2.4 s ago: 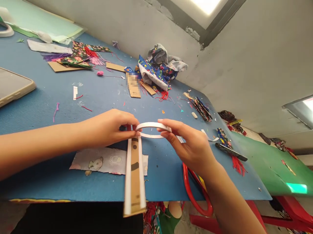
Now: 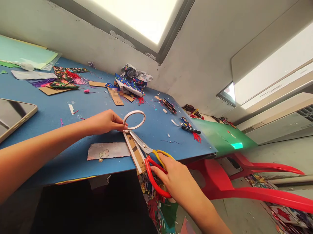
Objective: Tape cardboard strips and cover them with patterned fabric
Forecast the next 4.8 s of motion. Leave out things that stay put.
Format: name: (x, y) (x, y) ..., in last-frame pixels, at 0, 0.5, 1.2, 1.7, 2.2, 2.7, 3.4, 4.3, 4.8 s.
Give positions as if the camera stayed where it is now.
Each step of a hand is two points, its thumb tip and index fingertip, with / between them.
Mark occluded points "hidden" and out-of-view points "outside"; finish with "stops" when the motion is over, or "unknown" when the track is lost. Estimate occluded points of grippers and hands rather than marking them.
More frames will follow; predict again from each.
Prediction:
white tape roll: (134, 120) (135, 114) (134, 103) (134, 104) (133, 102) (134, 105) (148, 122) (152, 126) (154, 130)
taped cardboard strip: (135, 151) (136, 151) (135, 152) (135, 150) (132, 143) (129, 124) (131, 124) stops
red and yellow scissors: (151, 155) (160, 142) (157, 135) stops
left hand: (129, 129)/(128, 129) (131, 121)/(130, 123) (129, 113)/(130, 115) (129, 114)/(130, 116) (128, 110)/(129, 114) (130, 108)/(130, 115) (134, 131)/(134, 133) (134, 136)/(136, 139) (133, 137)/(134, 141)
right hand: (154, 164)/(154, 158) (163, 149)/(164, 143) (139, 134)/(124, 133) (135, 135)/(123, 129) (134, 151)/(128, 136) (140, 113)/(136, 105) (151, 129)/(152, 128) (156, 133)/(156, 123) (157, 136)/(156, 127)

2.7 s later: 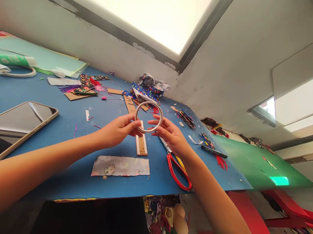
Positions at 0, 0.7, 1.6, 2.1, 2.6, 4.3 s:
white tape roll: (149, 117) (163, 137) (167, 143) (168, 147) (170, 148) (166, 147)
left hand: (145, 121)/(143, 127) (146, 146)/(145, 147) (145, 151)/(147, 155) (144, 152)/(144, 157) (144, 151)/(144, 155) (145, 153)/(142, 158)
right hand: (154, 127)/(151, 117) (166, 147)/(167, 145) (171, 151)/(172, 141) (172, 155)/(172, 144) (173, 155)/(172, 147) (172, 154)/(170, 143)

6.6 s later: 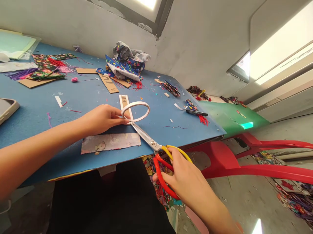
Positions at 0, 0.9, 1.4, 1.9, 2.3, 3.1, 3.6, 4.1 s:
white tape roll: (136, 112) (135, 110) (129, 106) (134, 110) (136, 112) (102, 59) (100, 73) (126, 93)
taped cardboard strip: (126, 109) (128, 109) (129, 108) (129, 108) (129, 108) (130, 109) (118, 123) (120, 120)
red and yellow scissors: (159, 151) (165, 145) (166, 143) (175, 127) (174, 119) (160, 120) stops
left hand: (130, 122)/(130, 120) (129, 120)/(128, 119) (126, 101)/(128, 110) unknown
right hand: (159, 170)/(164, 153) (167, 155)/(170, 149) (169, 157)/(170, 146) (177, 135)/(178, 130) (174, 124)/(177, 123) (141, 118)/(123, 102) (108, 133)/(107, 116) (133, 103)/(131, 100)

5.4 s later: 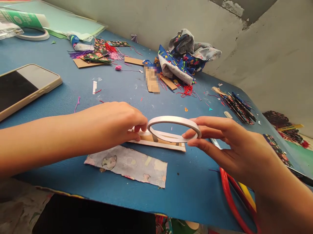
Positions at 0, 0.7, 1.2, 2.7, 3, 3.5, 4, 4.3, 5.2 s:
white tape roll: (174, 129) (172, 131) (175, 132) (182, 133) (201, 134) (205, 136) (211, 139) (191, 135) (187, 123)
taped cardboard strip: (156, 140) (156, 140) (155, 139) (156, 138) (157, 138) (157, 137) (163, 137) (183, 144) (175, 143)
red and yellow scissors: (226, 168) (226, 168) (226, 168) (226, 168) (226, 168) (226, 168) (226, 168) (229, 161) (229, 202)
left hand: (139, 135)/(138, 137) (135, 125)/(138, 132) (132, 137)/(134, 140) (141, 133)/(135, 140) (146, 135)/(134, 139) (140, 135)/(139, 140) (147, 142)/(141, 143) (182, 144)/(169, 135) (185, 135)/(169, 134)
right hand: (193, 139)/(188, 122) (190, 143)/(186, 124) (192, 144)/(187, 125) (211, 131)/(185, 122) (208, 130)/(183, 123) (179, 137)/(169, 134) (234, 155)/(216, 130) (245, 186)/(243, 176) outside/(252, 212)

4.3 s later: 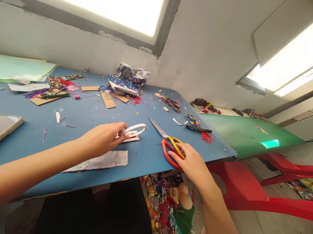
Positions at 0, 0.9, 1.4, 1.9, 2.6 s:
white tape roll: (134, 131) (131, 125) stops
taped cardboard strip: (128, 136) (123, 137) stops
red and yellow scissors: (166, 138) (168, 162) (165, 167) (161, 168) (164, 160)
left hand: (128, 137)/(124, 136) (129, 132)/(126, 135) (129, 132)/(127, 135) (128, 131)/(126, 135) (127, 128)/(125, 134)
right hand: (172, 148)/(174, 144) (175, 175)/(175, 159) (170, 181)/(172, 163) (166, 181)/(168, 164) (165, 170)/(169, 158)

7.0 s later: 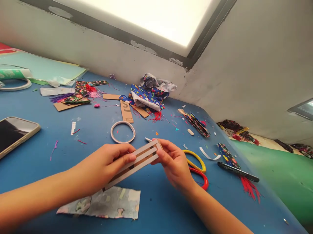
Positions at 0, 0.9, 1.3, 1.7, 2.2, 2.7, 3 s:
taped cardboard strip: (133, 164) (102, 180) (118, 144) (113, 146) (105, 130) (108, 136) (106, 137)
red and yellow scissors: (182, 159) (182, 159) (178, 159) (178, 158) (167, 137) (159, 156) (157, 157)
left hand: (139, 155)/(136, 166) (133, 155)/(135, 145) (130, 144)/(132, 148) (130, 139)/(130, 145) (121, 130)/(118, 137) (125, 135)/(116, 145) (125, 136)/(115, 147)
right hand: (158, 149)/(153, 141) (143, 146)/(141, 141) (180, 156)/(179, 152) (184, 166)/(184, 161) (173, 162)/(161, 137) (163, 197)/(153, 158) (174, 195)/(153, 160)

